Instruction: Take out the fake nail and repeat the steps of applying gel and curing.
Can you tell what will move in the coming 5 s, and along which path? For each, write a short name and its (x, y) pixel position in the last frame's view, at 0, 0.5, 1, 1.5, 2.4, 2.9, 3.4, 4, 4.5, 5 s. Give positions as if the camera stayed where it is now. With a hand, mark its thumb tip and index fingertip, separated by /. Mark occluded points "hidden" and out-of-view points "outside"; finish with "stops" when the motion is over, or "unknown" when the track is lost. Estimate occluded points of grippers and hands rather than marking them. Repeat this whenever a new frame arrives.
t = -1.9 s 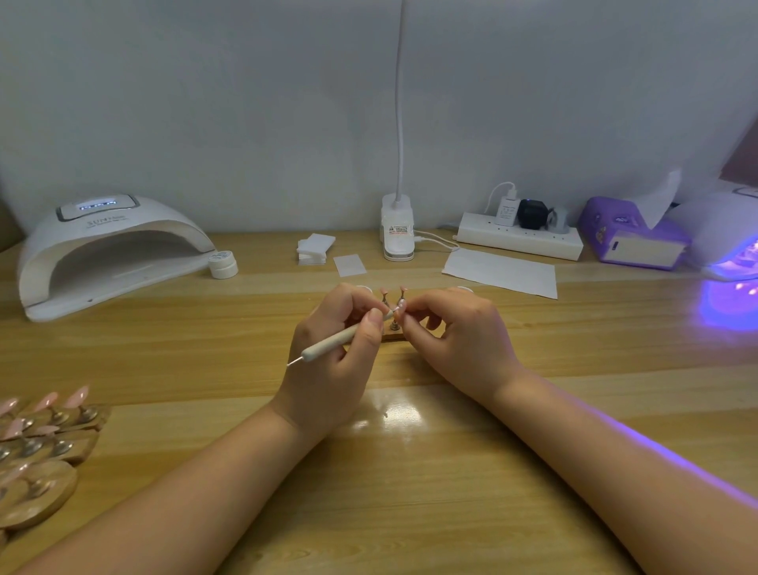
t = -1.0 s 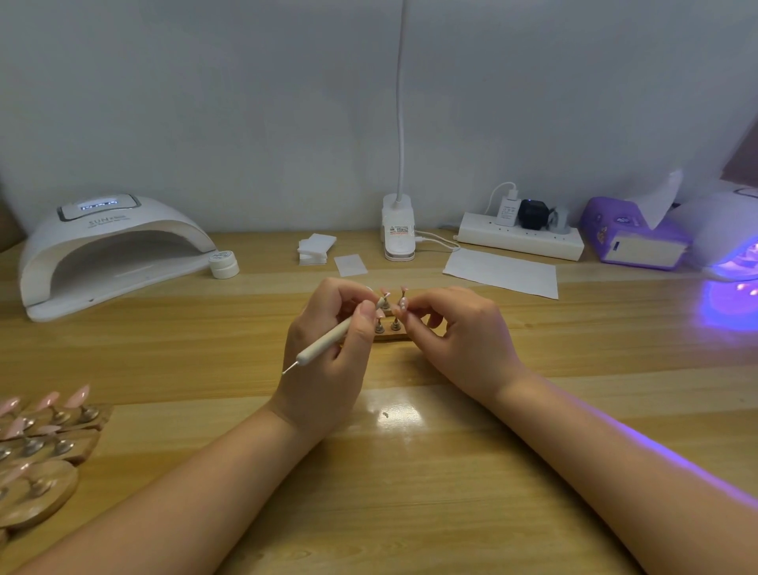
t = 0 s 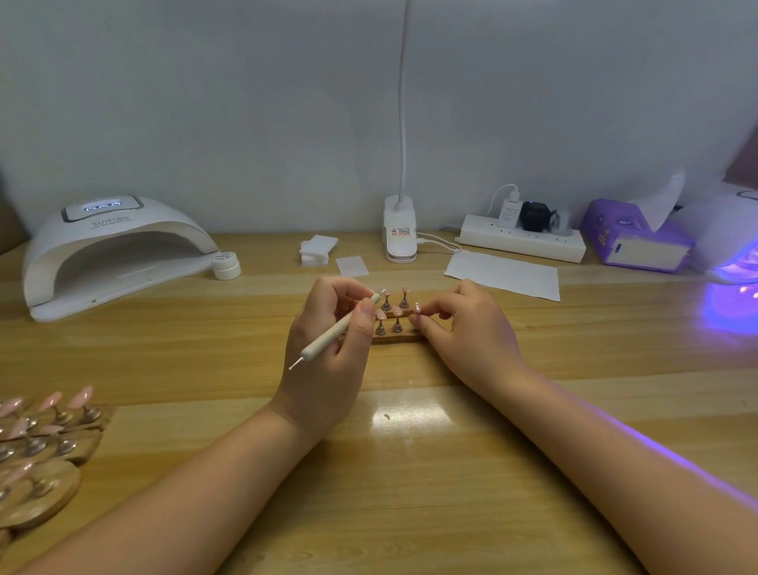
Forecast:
white dotting tool: (335, 331) (334, 325) (327, 318) (345, 327) (345, 328) (344, 324) (307, 228) (328, 212) (321, 208) (300, 190)
small open white gel jar: (462, 296) (462, 296) (462, 296) (462, 296) (462, 296) (464, 301) (448, 262) (399, 271) stops
pink fake nail on metal peg: (417, 313) (438, 316) stops
pink fake nail on metal peg: (397, 320) (397, 320) (397, 320) (415, 312) (420, 322) stops
left hand: (371, 298)/(376, 295) (363, 294)/(363, 290) (356, 293)/(356, 287) (379, 307)/(377, 296) (379, 309)/(379, 300) (377, 304)/(377, 298) (365, 218)/(368, 229) (390, 218)/(381, 237) (383, 208)/(376, 229) (358, 171)/(349, 231)
right hand: (412, 311)/(416, 310) (404, 320)/(427, 323) (401, 321)/(408, 327) (410, 312)/(412, 320) (433, 300)/(450, 325) (449, 311)/(475, 257) (432, 284)/(454, 216) (388, 302)/(405, 214) stops

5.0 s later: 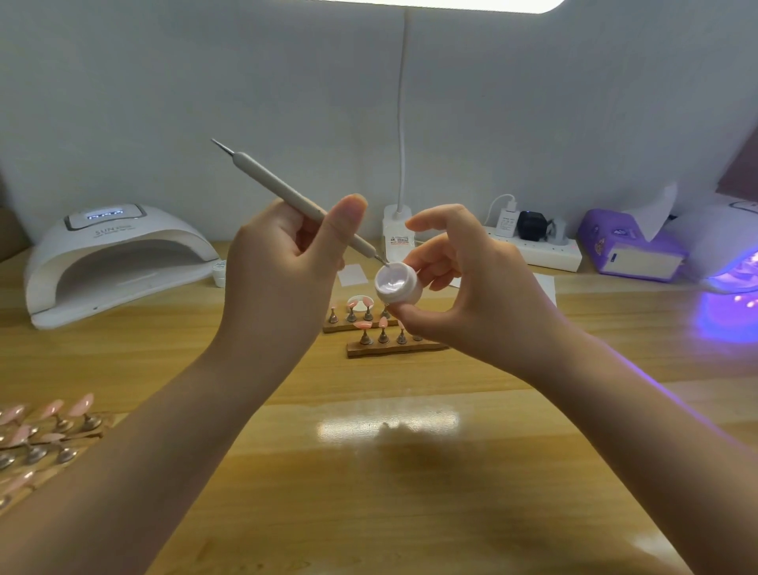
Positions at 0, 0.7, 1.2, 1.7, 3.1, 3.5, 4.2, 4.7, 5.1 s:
white dotting tool: (302, 203) (307, 238) (305, 244) (304, 252) (300, 239) (298, 251) (301, 302) stops
small open white gel jar: (397, 283) (397, 274) (401, 272) (404, 268) (468, 311) stops
left hand: (358, 185)/(349, 242) (331, 213)/(345, 255) (331, 230)/(353, 246) (326, 248)/(341, 254) (321, 222)/(336, 231) (322, 237)/(335, 247) (315, 287)/(326, 295) stops
right hand: (384, 310)/(403, 223) (380, 302)/(410, 216) (383, 300)/(415, 215) (387, 294)/(423, 216) (462, 306)/(480, 263) (414, 341)/(448, 337) (409, 333)/(421, 332) (411, 323)/(413, 322) (417, 322)/(412, 321)

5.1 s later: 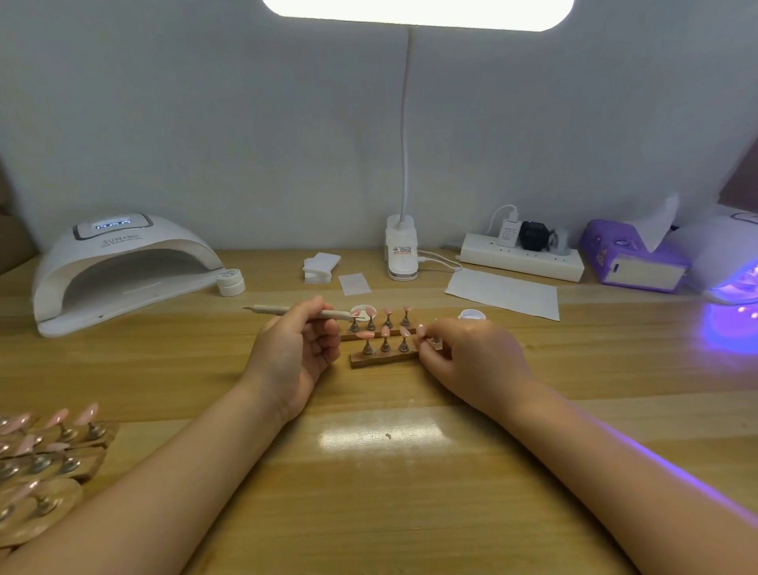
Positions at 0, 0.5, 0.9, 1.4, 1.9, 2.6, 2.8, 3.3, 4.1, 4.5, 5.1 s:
white dotting tool: (306, 312) (322, 286) (318, 307) (326, 325) (326, 328) (329, 327) (328, 328) (325, 329) (323, 331) (330, 337) (333, 335)
pink fake nail on metal peg: (422, 334) (402, 302) (397, 325) (393, 334) (391, 336) (392, 336) (391, 336) (391, 336) (397, 329) stops
left hand: (323, 297)/(334, 307) (379, 268)/(379, 265) (365, 293)/(369, 306) (371, 311)/(373, 316) (367, 314)/(372, 317) (366, 315)/(373, 320) (369, 313)/(373, 320) (366, 312)/(371, 314) (368, 316)/(373, 315) (374, 321)/(380, 317) (376, 321)/(381, 319)
right hand: (419, 332)/(415, 331) (399, 309)/(395, 306) (399, 333)/(393, 327) (393, 343)/(389, 338) (391, 343)/(387, 336) (392, 343)/(387, 338) (392, 344)/(386, 336) stops

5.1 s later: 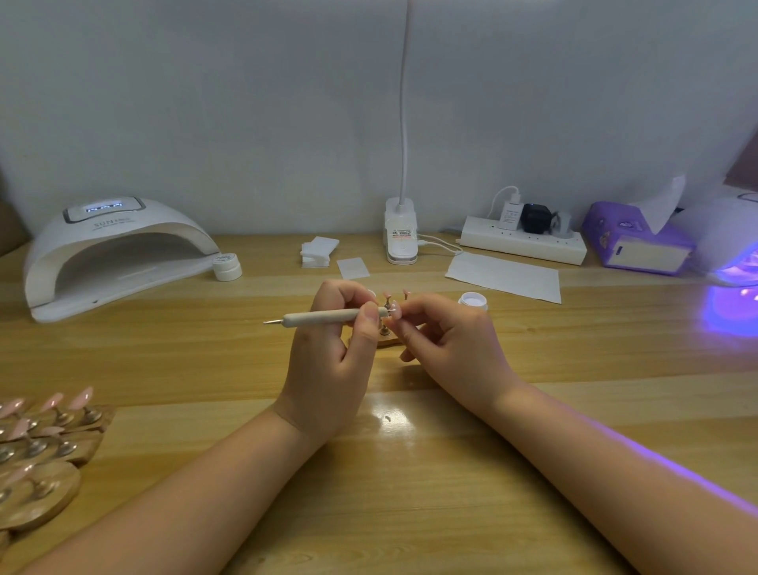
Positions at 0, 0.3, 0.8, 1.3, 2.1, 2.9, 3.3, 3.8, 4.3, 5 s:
white dotting tool: (330, 317) (331, 315) (324, 316) (328, 318) (329, 318) (315, 312) stops
pink fake nail on metal peg: (396, 312) (394, 312) (396, 312) (395, 311) (395, 312) (406, 300) (429, 285) (421, 313) stops
left hand: (374, 302)/(379, 300) (376, 302)/(378, 303) (368, 297)/(370, 293) (373, 305)/(378, 302) (373, 304)/(378, 303) (353, 290)/(353, 284) (354, 290)/(357, 283) (354, 290)/(359, 284) (356, 288)/(361, 286) (356, 290)/(364, 288)
right hand: (393, 324)/(389, 315) (393, 323)/(391, 316) (394, 322)/(392, 314) (392, 321)/(392, 314) (393, 321)/(391, 315) (404, 309)/(398, 298) (419, 292)/(418, 290) (419, 316)/(418, 323) (427, 319)/(434, 340) (462, 315)/(490, 256)

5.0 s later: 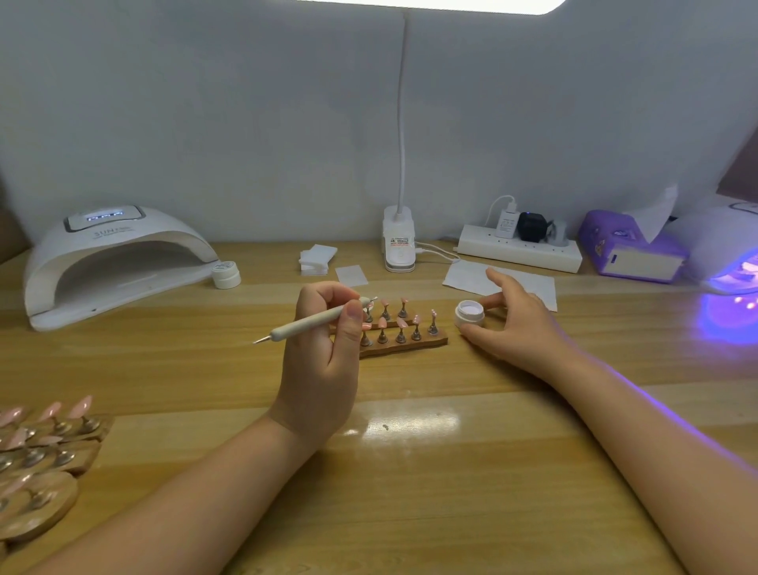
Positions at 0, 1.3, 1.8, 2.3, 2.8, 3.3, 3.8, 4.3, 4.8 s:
white dotting tool: (315, 320) (322, 276) (324, 277) (322, 280) (324, 282) (326, 284) (306, 270) (303, 269) (299, 301)
small open white gel jar: (469, 313) (402, 300) (403, 299) (405, 300) (405, 299) (404, 298) (404, 300) (415, 285) (470, 301)
left hand: (354, 299)/(362, 297) (367, 274)/(374, 283) (367, 276)/(372, 285) (365, 276)/(370, 282) (366, 280)/(372, 284) (370, 281)/(375, 286) (351, 261)/(361, 272) (339, 259)/(352, 268) (338, 286)/(346, 281)
right hand: (459, 323)/(486, 264) (395, 323)/(402, 258) (392, 323)/(402, 255) (394, 322)/(404, 255) (394, 322)/(404, 256) (394, 322)/(404, 255) (394, 320)/(406, 253) (400, 306)/(433, 240) (454, 306)/(490, 261)

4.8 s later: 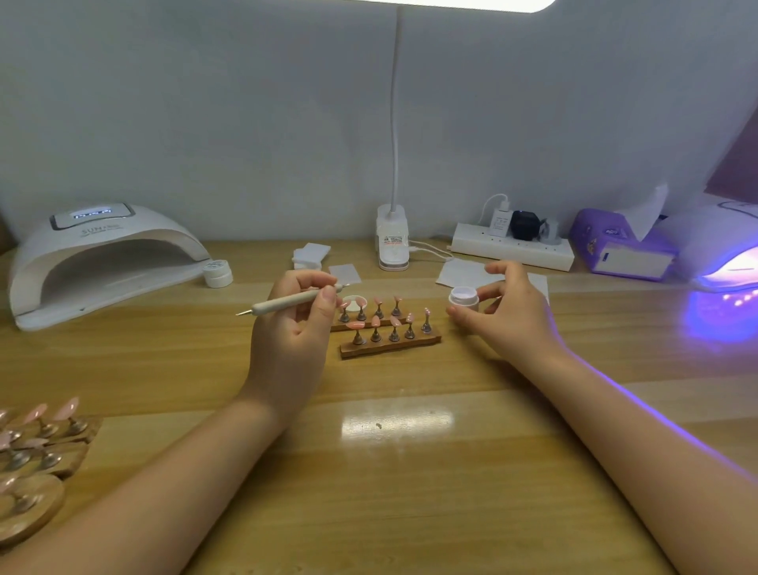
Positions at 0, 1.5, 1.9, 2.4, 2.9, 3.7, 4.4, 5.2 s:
white dotting tool: (291, 300) (314, 314) (316, 313) (323, 316) (317, 312) (322, 319) stops
left hand: (331, 284)/(339, 279) (347, 302)/(355, 298) (350, 306)/(359, 300) (357, 311)/(366, 304) (352, 306)/(361, 302) (366, 305)/(371, 300) stops
right hand: (447, 304)/(484, 260) (410, 323)/(409, 324) (398, 328)/(404, 335) (398, 326)/(402, 333) (400, 326)/(396, 326) (390, 328)/(387, 306) (388, 329)/(388, 324) (391, 330)/(385, 321)

